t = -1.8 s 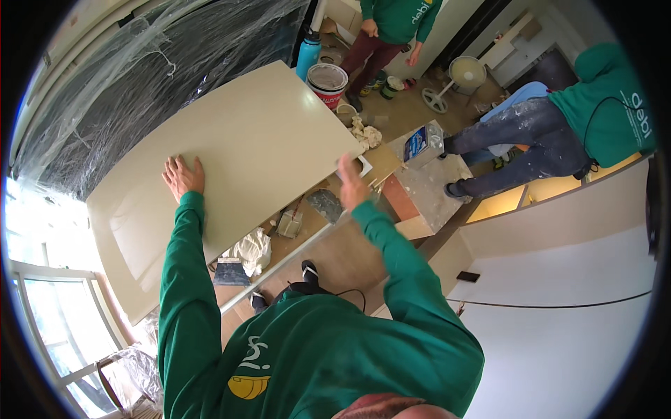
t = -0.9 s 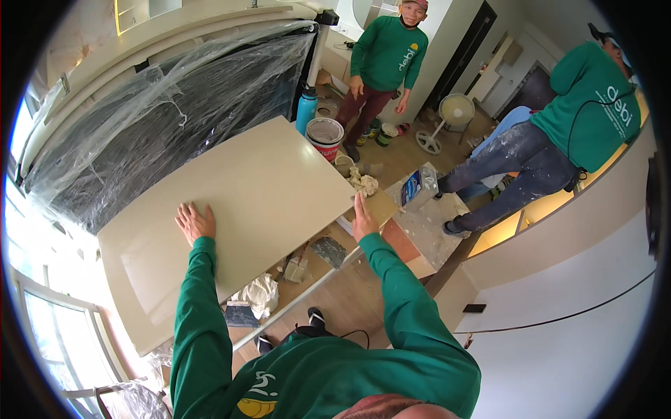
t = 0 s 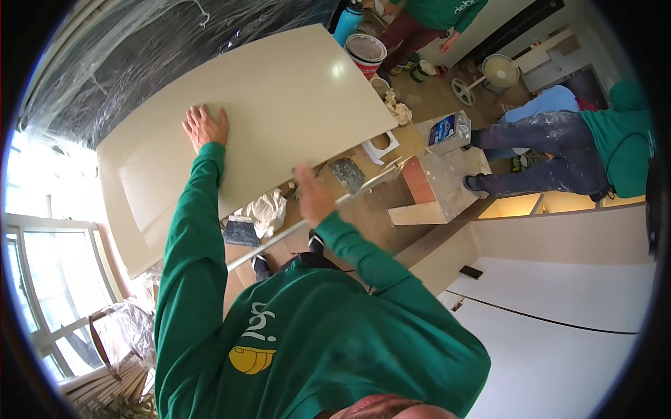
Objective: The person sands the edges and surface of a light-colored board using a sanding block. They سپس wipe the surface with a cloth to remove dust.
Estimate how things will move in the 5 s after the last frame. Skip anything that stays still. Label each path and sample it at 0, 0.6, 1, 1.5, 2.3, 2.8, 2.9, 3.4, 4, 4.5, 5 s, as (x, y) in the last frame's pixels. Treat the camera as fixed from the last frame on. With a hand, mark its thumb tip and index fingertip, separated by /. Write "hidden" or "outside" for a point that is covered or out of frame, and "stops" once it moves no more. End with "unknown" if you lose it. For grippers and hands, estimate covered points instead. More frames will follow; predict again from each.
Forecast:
small pale sanding block: (298, 173) (377, 139) (373, 138) (428, 140) (400, 131) (400, 133) (398, 128) (380, 140) (365, 148) (363, 147) (332, 165)
right hand: (322, 191)/(310, 162) (372, 163)/(370, 134) (378, 156)/(373, 128) (423, 145)/(427, 136) (398, 125)/(399, 135) (390, 127)/(390, 132) (389, 124)/(391, 128) (374, 134)/(376, 137) (354, 143)/(357, 147) (346, 146)/(348, 152) (326, 157)/(328, 161)

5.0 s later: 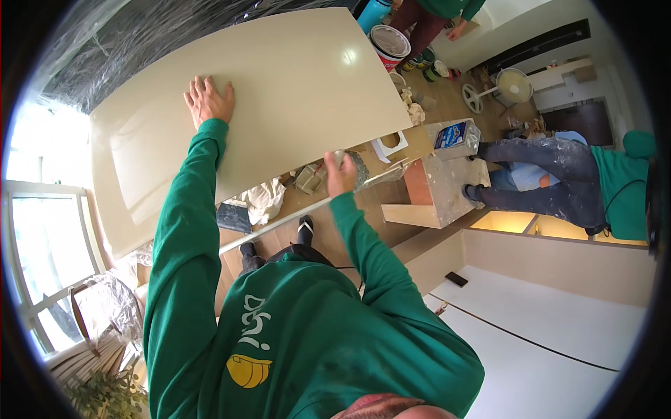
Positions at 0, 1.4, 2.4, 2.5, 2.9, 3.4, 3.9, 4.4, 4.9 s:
small pale sanding block: (339, 158) (431, 164) (409, 133) (406, 120) hidden hidden hidden (406, 118) (386, 130)
left hand: (228, 84)/(206, 76) (292, 104)/(275, 79) (261, 190)/(255, 154) (218, 201)/(207, 168) (169, 218)/(159, 182) (170, 219)/(161, 182) (171, 216)/(163, 180) (176, 220)/(157, 190) (110, 226)/(119, 221)
right hand: (334, 150)/(335, 154) (436, 163)/(436, 165) (410, 144)/(415, 130) (402, 137)/(407, 119) (335, 164)/(330, 145) (347, 153)/(347, 136) (391, 141)/(393, 121) (404, 136)/(405, 113) (298, 175)/(288, 157)

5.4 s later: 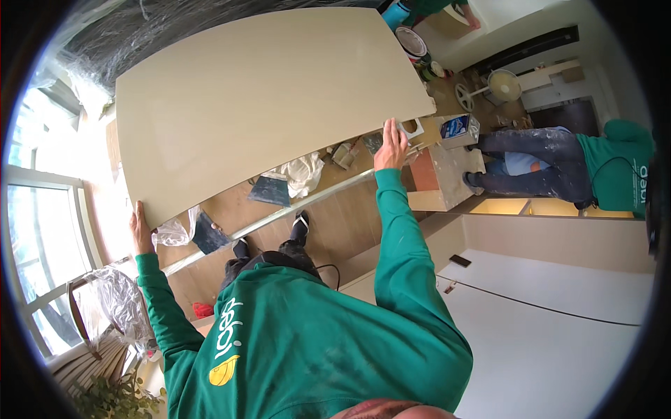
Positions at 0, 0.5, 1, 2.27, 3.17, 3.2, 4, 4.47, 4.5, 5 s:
small pale sanding block: (396, 125) (389, 130) (380, 131) (367, 139) (365, 133) (365, 133) (302, 152) (246, 175) (247, 175) (318, 147)
right hand: (382, 144)/(384, 120) (383, 143)/(383, 127) (370, 144)/(369, 130) (361, 155)/(363, 136) (328, 162)/(323, 144) (327, 162)/(323, 144) (300, 169)/(294, 152) (256, 190)/(245, 173) (259, 187)/(250, 170) (313, 166)/(308, 147)

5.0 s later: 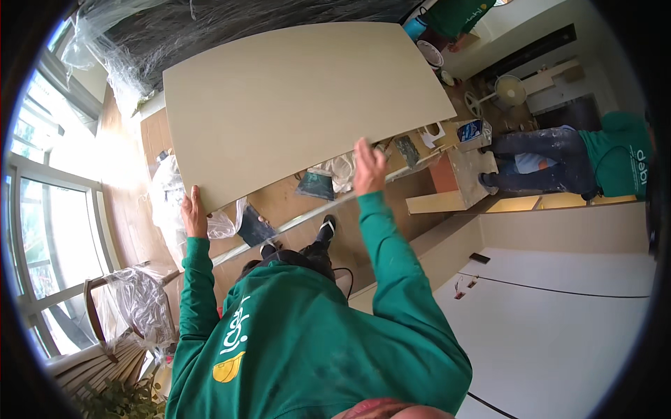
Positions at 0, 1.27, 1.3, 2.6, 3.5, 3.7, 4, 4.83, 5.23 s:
small pale sanding block: (366, 145) (437, 125) (438, 125) hidden hidden hidden hidden hidden hidden
left hand: (194, 186)/(203, 190) (173, 192)/(179, 194) (173, 193)/(178, 194) (169, 199)/(170, 196) (169, 191)/(216, 177) (166, 190)/(216, 175) (175, 191)/(206, 177) unknown
right hand: (361, 161)/(358, 144) (402, 142)/(403, 128) (405, 141)/(407, 127) (379, 144)/(379, 127) (250, 208)/(239, 188) (261, 200)/(248, 181) (229, 221)/(215, 202) (257, 207)/(244, 185) (254, 208)/(241, 188)

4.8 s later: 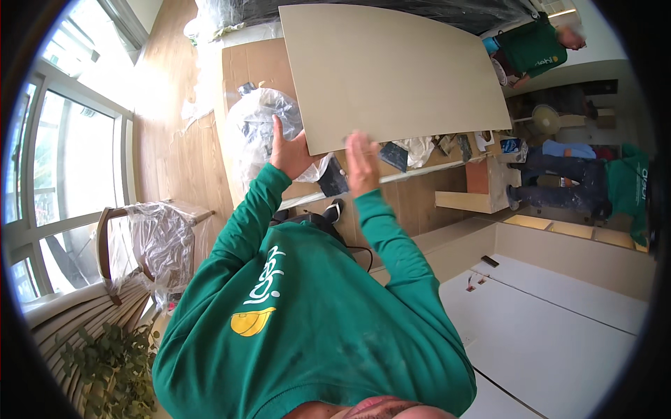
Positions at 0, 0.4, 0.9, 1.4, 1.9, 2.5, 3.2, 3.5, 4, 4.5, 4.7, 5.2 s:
small pale sanding block: hidden hidden hidden hidden (329, 149) (377, 142) (378, 145) (354, 151) (421, 156) (411, 141) stops
right hand: (356, 159)/(352, 135) (352, 159)/(348, 137) (402, 154)/(402, 133) (356, 186)/(353, 162) (319, 170)/(316, 149) (370, 158)/(371, 140) (368, 161)/(370, 141) (350, 169)/(346, 151) (416, 148)/(416, 152) (407, 133)/(407, 141) stops

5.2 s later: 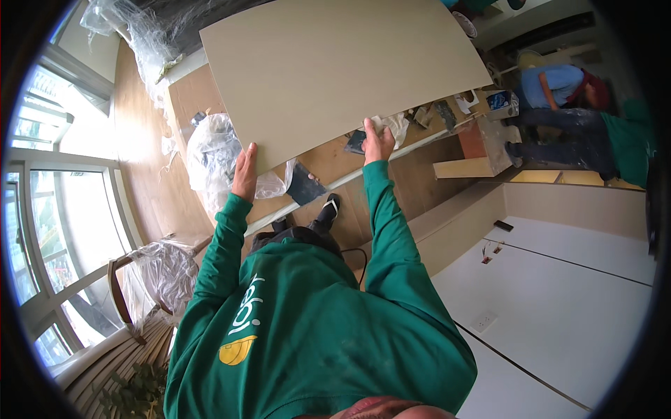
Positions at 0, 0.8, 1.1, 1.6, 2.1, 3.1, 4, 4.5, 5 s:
small pale sanding block: (376, 124) (323, 147) (286, 170) (280, 162) hidden hidden (487, 91) (467, 170) (483, 157)
left hand: (256, 161)/(254, 143) (260, 161)/(255, 144) (223, 140)/(266, 135) (244, 143)/(263, 142) (235, 144)/(251, 141) (228, 146)/(242, 140) (205, 159)/(195, 166) (432, 129)/(427, 92) (487, 110)/(490, 87)
right hand: (368, 118)/(371, 128) (312, 145)/(315, 154) (265, 187)/(270, 185) (281, 182)/(268, 165) (288, 172)/(276, 155) (274, 178)/(266, 156) (485, 98)/(489, 83) (463, 172)/(470, 167) (481, 160)/(486, 153)

